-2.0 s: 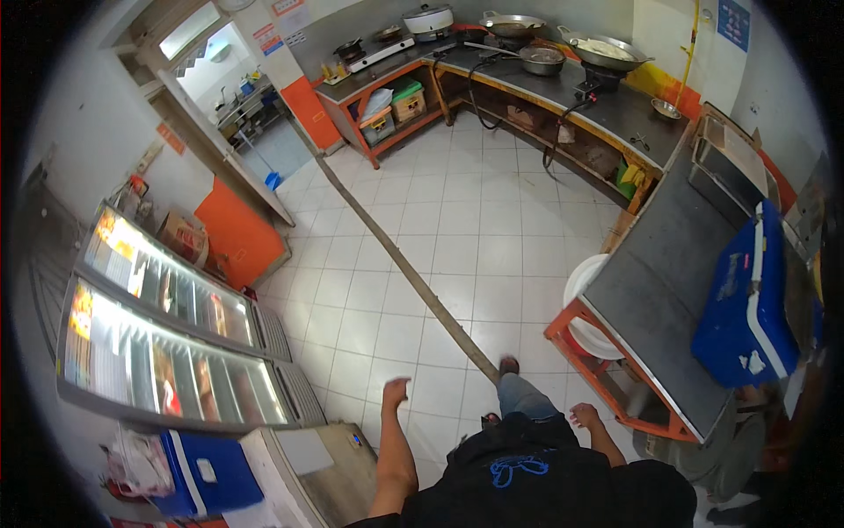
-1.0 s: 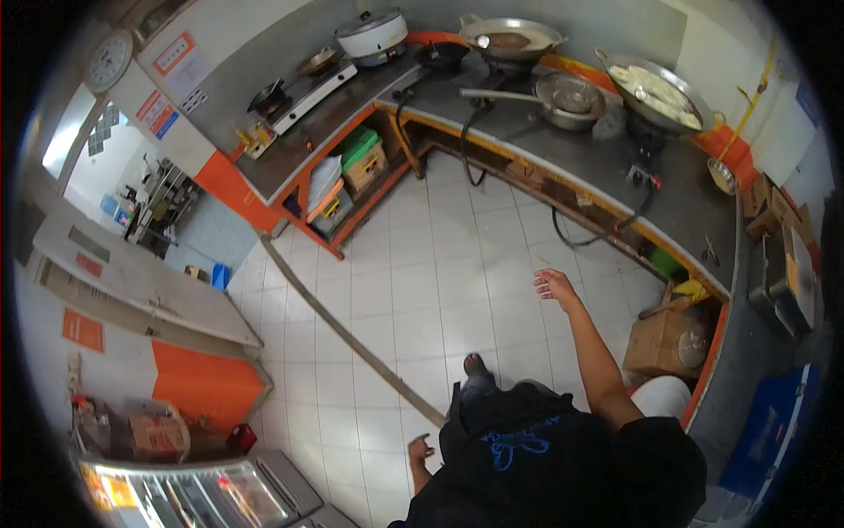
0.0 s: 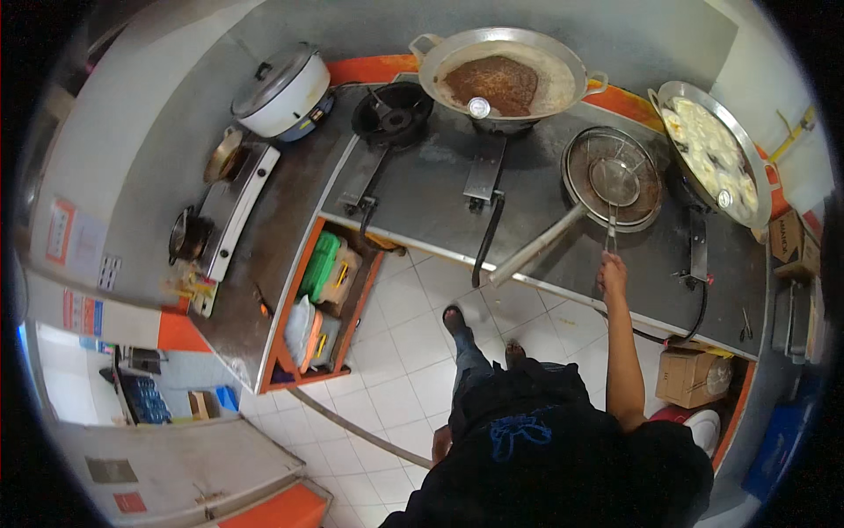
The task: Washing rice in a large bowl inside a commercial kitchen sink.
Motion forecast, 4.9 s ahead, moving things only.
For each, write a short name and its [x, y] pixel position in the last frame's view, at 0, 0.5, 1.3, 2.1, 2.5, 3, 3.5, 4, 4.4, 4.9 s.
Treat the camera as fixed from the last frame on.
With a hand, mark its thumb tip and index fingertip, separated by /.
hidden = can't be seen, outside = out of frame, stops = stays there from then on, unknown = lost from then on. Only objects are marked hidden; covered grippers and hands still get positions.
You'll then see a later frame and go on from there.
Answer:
small wire mesh skimmer: [615, 182] [599, 59] [504, 95] [472, 74] [499, 67] [532, 57] [549, 94] [522, 58] [485, 46] [611, 62]
left hand: [450, 423]/[448, 414] [387, 315]/[391, 314] [390, 362]/[397, 359] [389, 340]/[395, 339] [393, 349]/[399, 348] [391, 335]/[399, 336] [394, 334]/[400, 334] [391, 364]/[397, 361] [393, 364]/[398, 360] [394, 343]/[391, 334]
right hand: [601, 254]/[600, 258] [624, 184]/[627, 178] [569, 117]/[561, 111] [544, 113]/[538, 105] [571, 107]/[559, 88] [598, 92]/[598, 83] [625, 101]/[628, 110] [570, 72]/[579, 75] [537, 75]/[542, 70] [669, 167]/[668, 139]

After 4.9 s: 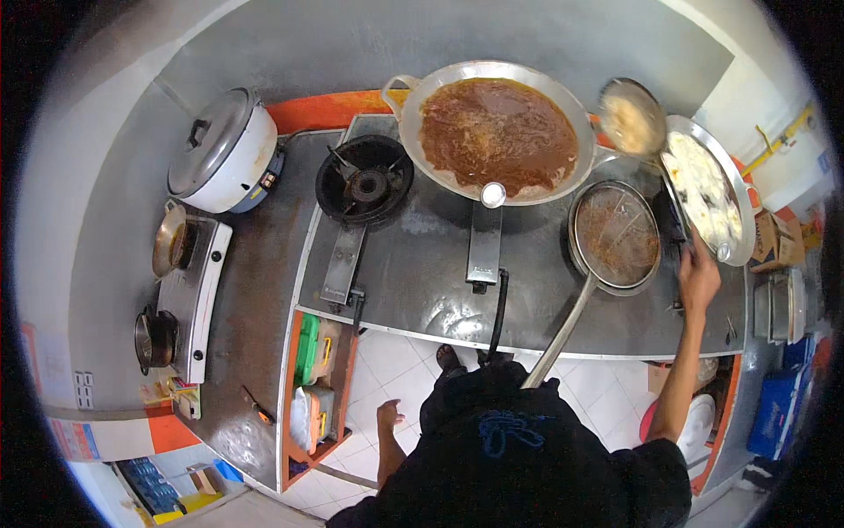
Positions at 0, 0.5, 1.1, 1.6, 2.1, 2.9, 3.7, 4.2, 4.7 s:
small wire mesh skimmer: [630, 119] [637, 223] [616, 242] [616, 242] [616, 242] hidden hidden hidden hidden
left hand: [404, 412]/[397, 401] [397, 366]/[402, 365] [462, 321]/[463, 320] [462, 377]/[464, 383] [447, 485]/[446, 487] outside outside [222, 519]/[224, 518] [191, 479]/[193, 477]
right hand: [691, 251]/[694, 226] [662, 340]/[672, 311] [619, 323]/[607, 322] [567, 456]/[564, 459] [581, 372]/[578, 379] [440, 446]/[449, 447] [187, 506]/[189, 511] [175, 466]/[179, 467] [134, 428]/[135, 427]

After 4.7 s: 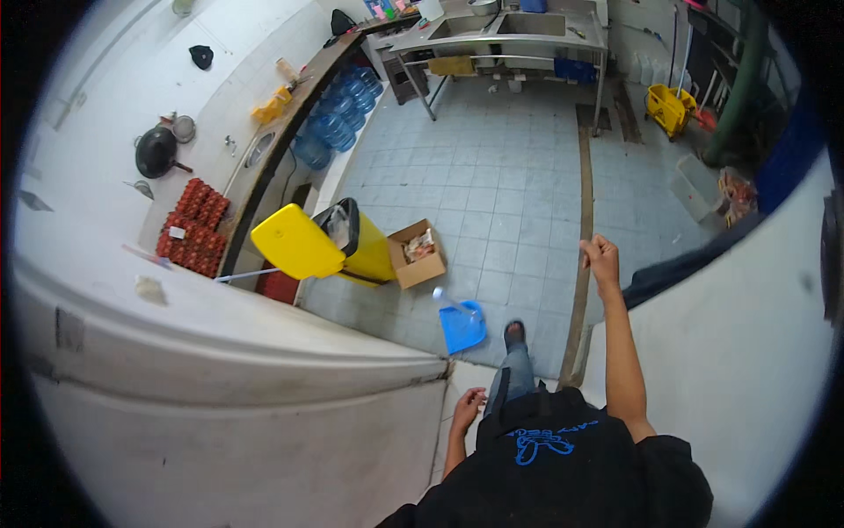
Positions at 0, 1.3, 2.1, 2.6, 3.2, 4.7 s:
large metal bowl of rice: hidden [468, 43] [468, 43] [468, 43] [468, 43] [478, 63]
left hand: [482, 392]/[484, 390] [465, 204]/[466, 210] [427, 124]/[431, 130] [431, 98]/[434, 105] [444, 49]/[445, 53] [452, 60]/[451, 69]
right hand: [583, 246]/[593, 258] [531, 63]/[533, 70] outside outside [492, 34]/[496, 36] [504, 66]/[507, 69]

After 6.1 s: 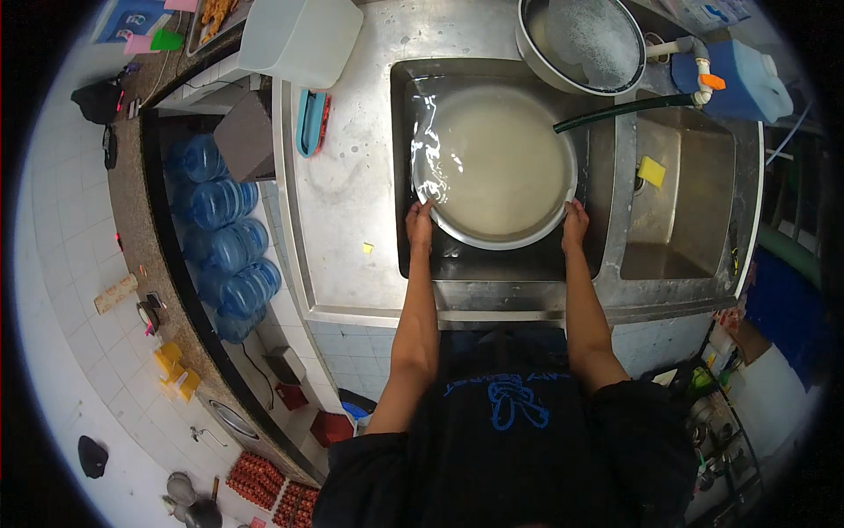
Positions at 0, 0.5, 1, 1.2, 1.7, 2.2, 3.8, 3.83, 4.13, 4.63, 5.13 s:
left hand: [429, 201]/[430, 203] [428, 205]/[426, 202] [448, 216]/[445, 212] [445, 216]/[442, 214] [483, 229]/[467, 231] [472, 235]/[468, 233] stops
right hand: [566, 202]/[569, 196] [565, 202]/[566, 196] [573, 201]/[569, 201] [571, 202]/[566, 202] [573, 202]/[569, 202] [498, 221]/[499, 193] [470, 135]/[476, 131] [469, 138]/[477, 134] [468, 156]/[474, 154] [482, 200]/[490, 184] [487, 210]/[488, 194]

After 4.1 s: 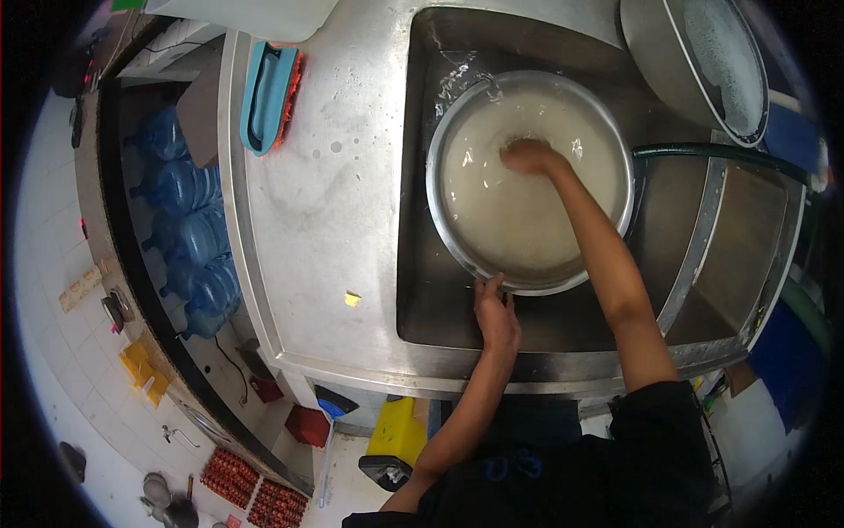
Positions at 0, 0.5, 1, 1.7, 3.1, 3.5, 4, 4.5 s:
left hand: [499, 280]/[488, 268] [500, 278]/[493, 268] [501, 276]/[496, 270] [502, 277]/[494, 267] [496, 278]/[491, 273] [495, 279]/[492, 272] [488, 273]/[489, 270] [476, 275]/[479, 271]
right hand: [501, 155]/[506, 152] [512, 216]/[522, 194] [516, 229]/[518, 208] [554, 123]/[559, 119] [508, 210]/[511, 205] [516, 208]/[508, 190] [484, 136]/[489, 128] [467, 170]/[477, 166]

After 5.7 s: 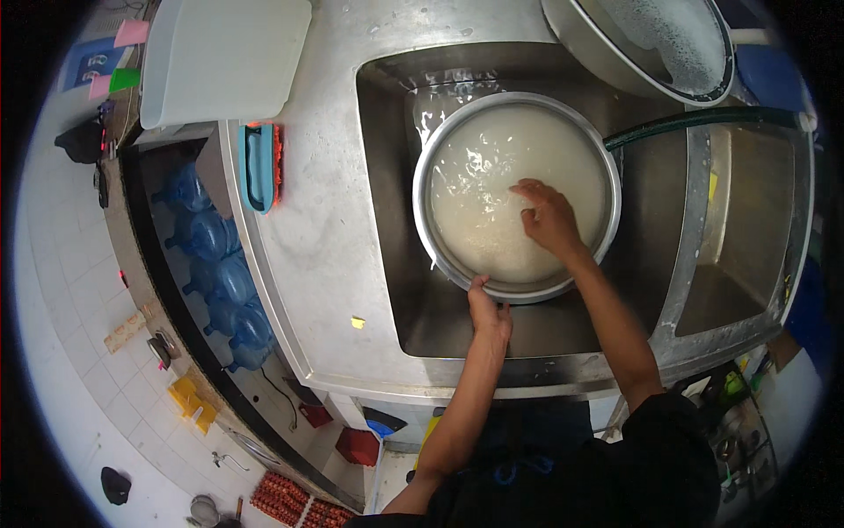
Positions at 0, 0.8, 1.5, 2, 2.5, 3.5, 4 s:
left hand: [485, 275]/[485, 275] [473, 191]/[470, 201] [495, 203]/[483, 186] [491, 207]/[467, 216] [516, 171]/[499, 189] [495, 192]/[510, 189] [499, 189]/[504, 179]
right hand: [529, 211]/[515, 190] [526, 155]/[532, 154] [520, 217]/[514, 197] [570, 190]/[580, 188] [532, 176]/[536, 183] [512, 203]/[509, 199] [523, 210]/[514, 211]

